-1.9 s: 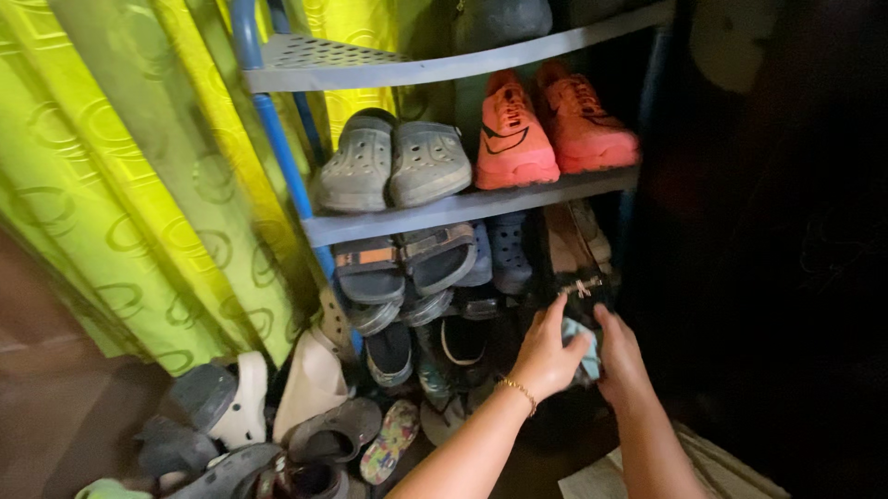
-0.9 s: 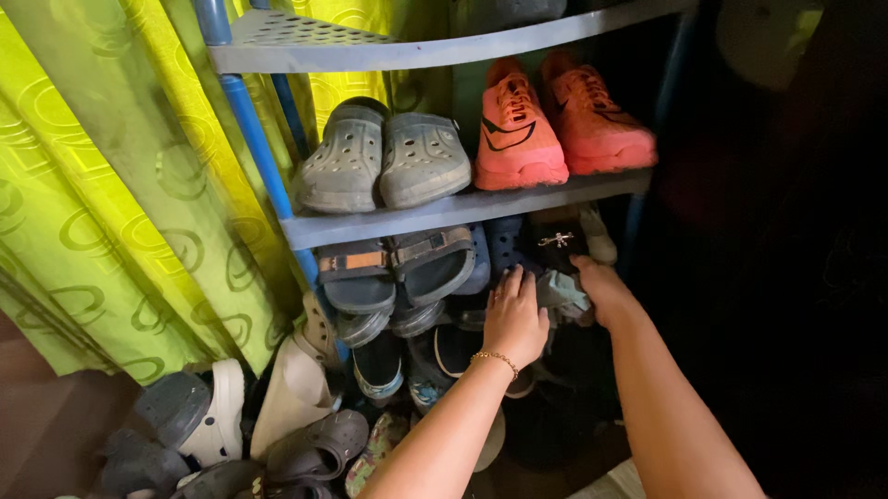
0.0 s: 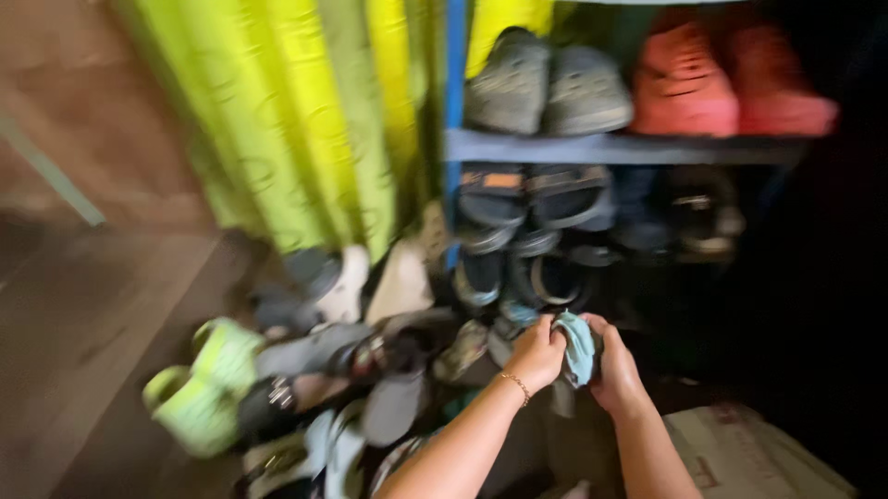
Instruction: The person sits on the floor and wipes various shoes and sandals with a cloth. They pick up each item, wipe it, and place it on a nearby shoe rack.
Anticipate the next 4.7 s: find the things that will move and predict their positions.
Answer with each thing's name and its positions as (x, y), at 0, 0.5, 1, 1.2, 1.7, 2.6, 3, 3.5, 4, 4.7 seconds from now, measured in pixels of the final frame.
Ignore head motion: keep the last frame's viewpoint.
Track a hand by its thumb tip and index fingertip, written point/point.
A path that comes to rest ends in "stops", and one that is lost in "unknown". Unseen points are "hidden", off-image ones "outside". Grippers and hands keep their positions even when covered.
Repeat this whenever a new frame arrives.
light blue cloth: (574, 349) (462, 433) (465, 431) (476, 422) (438, 485) outside (574, 387) (560, 379) (395, 495) (531, 427)
black loafer with metal buckle: (284, 399) (284, 399) (316, 399) (309, 403) (440, 449) (449, 471) outside (425, 478) (440, 438) (433, 475)
left hand: (559, 331)/(556, 319) (362, 389)/(362, 378) (321, 392)/(301, 388) (303, 403)/(286, 391) outside/(399, 447) outside/(421, 473) outside/(411, 480) outside/(395, 471) (396, 461)/(427, 449) outside/(406, 463)
right hand: (595, 319)/(577, 316) (452, 439)/(454, 410) (458, 439)/(465, 405) (470, 435)/(478, 395) outside/(428, 473) outside/(453, 487) (570, 384)/(585, 365) (560, 378)/(572, 362) outside/(405, 489) (527, 428)/(532, 414)

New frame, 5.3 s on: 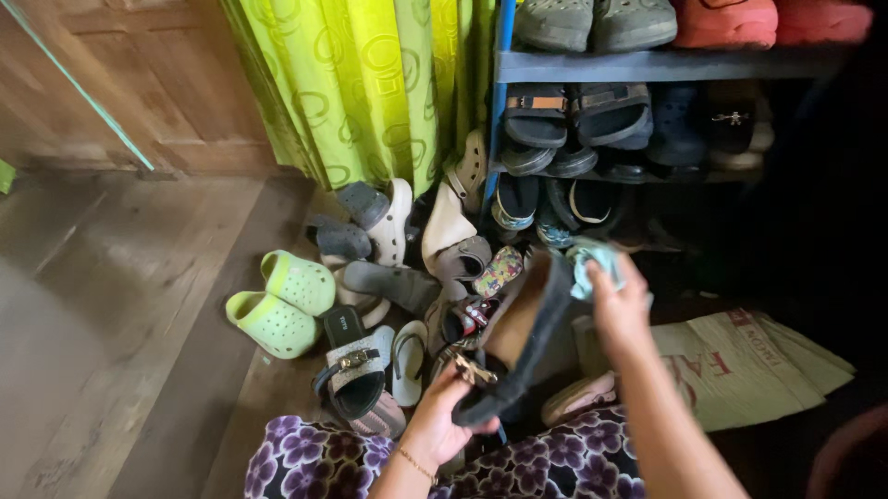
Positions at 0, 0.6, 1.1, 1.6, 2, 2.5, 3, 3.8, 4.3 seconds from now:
light blue cloth: (594, 269) (628, 362) (780, 268) (769, 242) (744, 200) (737, 179) (715, 188) (563, 318) (505, 351)
black loafer with metal buckle: (730, 119) (730, 119) (730, 119) (709, 115) (706, 113) (708, 107) (712, 107) (716, 118) (716, 118)
black loafer with metal buckle: (513, 340) (669, 228) (824, 154) (787, 140) (770, 117) (760, 107) (761, 110) hidden hidden
left hand: (467, 380)/(474, 358) (640, 285)/(613, 252) (732, 203)/(740, 180) (705, 143)/(730, 133) (703, 145)/(722, 127) (705, 157)/(725, 120) (693, 152)/(721, 119) (537, 301)/(541, 276) (461, 314)/(452, 296)
right hand: (595, 270)/(592, 263) (657, 308)/(635, 309) (825, 238)/(799, 243) (807, 207)/(786, 216) (781, 164)/(767, 173) (771, 144)/(751, 156) (749, 147)/(715, 165) (575, 285)/(561, 295) (513, 317)/(503, 324)

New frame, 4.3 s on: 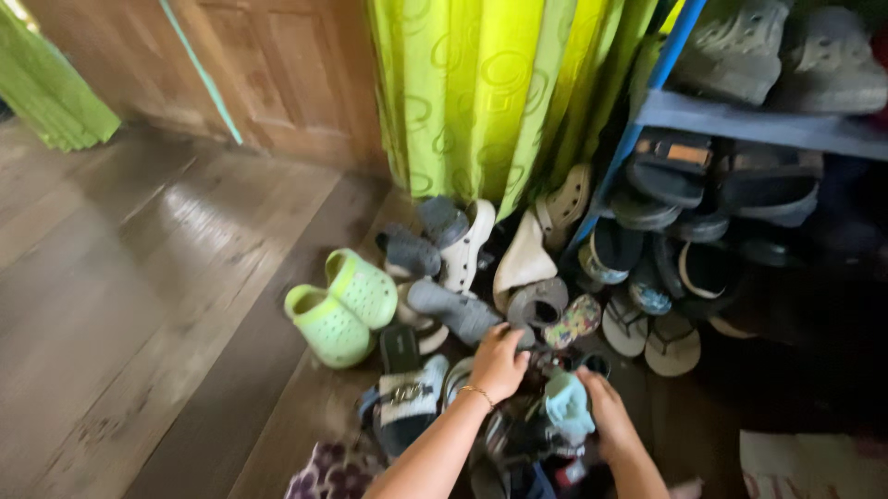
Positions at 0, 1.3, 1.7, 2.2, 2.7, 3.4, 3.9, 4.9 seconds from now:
light blue cloth: (568, 408) (537, 346) (717, 291) (580, 409) (628, 422) (772, 187) (742, 120) (583, 297)
beige slide sandal: (523, 258) (590, 315) (547, 347) (508, 325) (585, 247) (790, 45) outside (751, 52)
left hand: (526, 354)/(520, 330) (528, 376)/(518, 340) (482, 378)/(476, 338) (470, 361)/(459, 344) (544, 294)/(536, 266) (743, 65)/(703, 46) (791, 31)/outside (543, 273)/(545, 253)
right hand: (585, 371)/(570, 375) (529, 367)/(529, 340) (746, 266)/(754, 266) (581, 411)/(591, 397) (624, 400)/(645, 355) (812, 131)/(884, 62) (789, 51)/outside (591, 266)/(590, 251)

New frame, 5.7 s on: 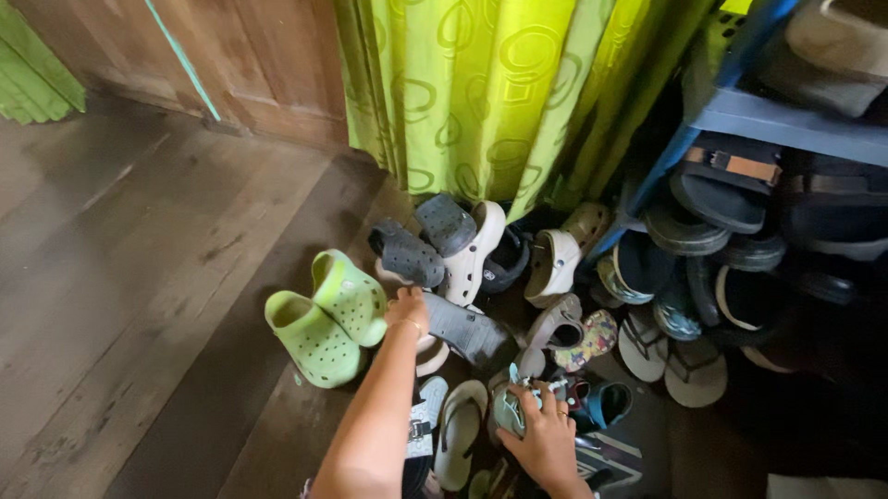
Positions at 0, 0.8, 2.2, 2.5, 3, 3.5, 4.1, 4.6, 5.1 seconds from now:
light blue cloth: (513, 405) (604, 405) (655, 434) (692, 488) outside (773, 464) (723, 438) outside outside
beige slide sandal: (420, 337) (462, 274) outside outside outside outside outside outside outside
left hand: (417, 310)/(416, 292) (461, 293)/(465, 284) (611, 431)/(607, 400) (600, 402)/(589, 385) (608, 416)/(612, 381) (684, 477)/(683, 450) outside/(693, 483) outside outside
right hand: (503, 434)/(513, 380) (600, 414)/(626, 380) (641, 481)/(676, 446) (705, 495)/(721, 462) outside/(639, 486) outside/(833, 468) (729, 447)/(731, 413) outside outside

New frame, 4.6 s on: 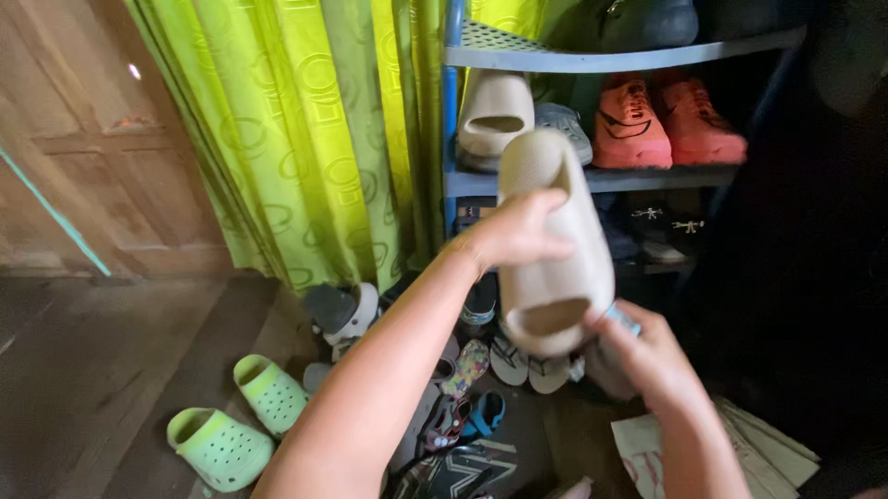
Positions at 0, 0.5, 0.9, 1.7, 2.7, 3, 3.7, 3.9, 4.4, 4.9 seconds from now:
light blue cloth: (612, 347) (637, 245) (610, 200) (580, 172) (549, 242) (526, 331) (461, 469) (452, 464) (438, 465) (441, 469)
beige slide sandal: (495, 114) (495, 114) (495, 114) (486, 112) hidden hidden hidden (491, 153) stops
beige slide sandal: (554, 243) (607, 145) (590, 112) (569, 110) hidden hidden hidden hidden hidden hidden
left hand: (572, 249)/(561, 221) (615, 157)/(616, 113) (580, 204)/(595, 138) (533, 131)/(548, 101) unknown
right hand: (596, 316)/(586, 320) (648, 190)/(625, 207) (622, 147)/(598, 154) (585, 127)/(582, 145) (536, 209)/(551, 200) (514, 305)/(530, 303) (448, 440)/(457, 440) (445, 439)/(454, 439) (433, 451)/(444, 444) (439, 452)/(447, 445)

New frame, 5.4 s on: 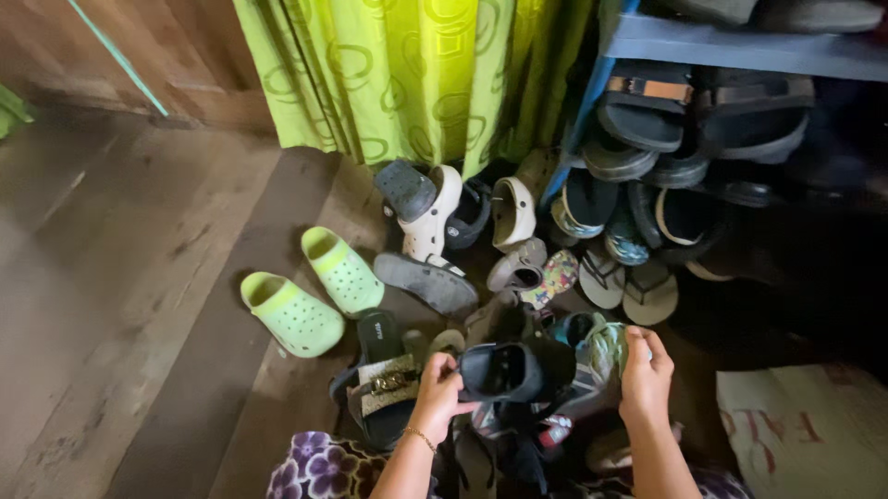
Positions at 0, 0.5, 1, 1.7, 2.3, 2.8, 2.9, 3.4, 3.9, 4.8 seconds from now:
light blue cloth: (604, 355) (556, 376) (563, 392) (569, 378) (645, 334) (661, 360) (704, 363) (590, 462) (554, 441) (661, 311)
dark gray clog: (511, 373) (520, 384) (517, 393) (529, 391) (526, 417) (518, 420) (521, 414) (543, 400) (551, 379) (557, 395)
left hand: (460, 373)/(455, 362) (522, 372)/(515, 373) (496, 382)/(476, 357) (498, 352)/(528, 360) (576, 441)/(571, 427) (574, 449)/(563, 416) (562, 436)/(559, 408) (468, 382)/(540, 365) (458, 367)/(545, 365) (526, 395)/(550, 380)
right hand: (625, 331)/(615, 331) (543, 412)/(547, 369) (544, 422)/(549, 372) (581, 408)/(582, 370) (631, 332)/(649, 311) (629, 365)/(647, 338) (673, 359)/(694, 333) (577, 486)/(580, 450) (539, 489)/(552, 444) (647, 289)/(658, 275)

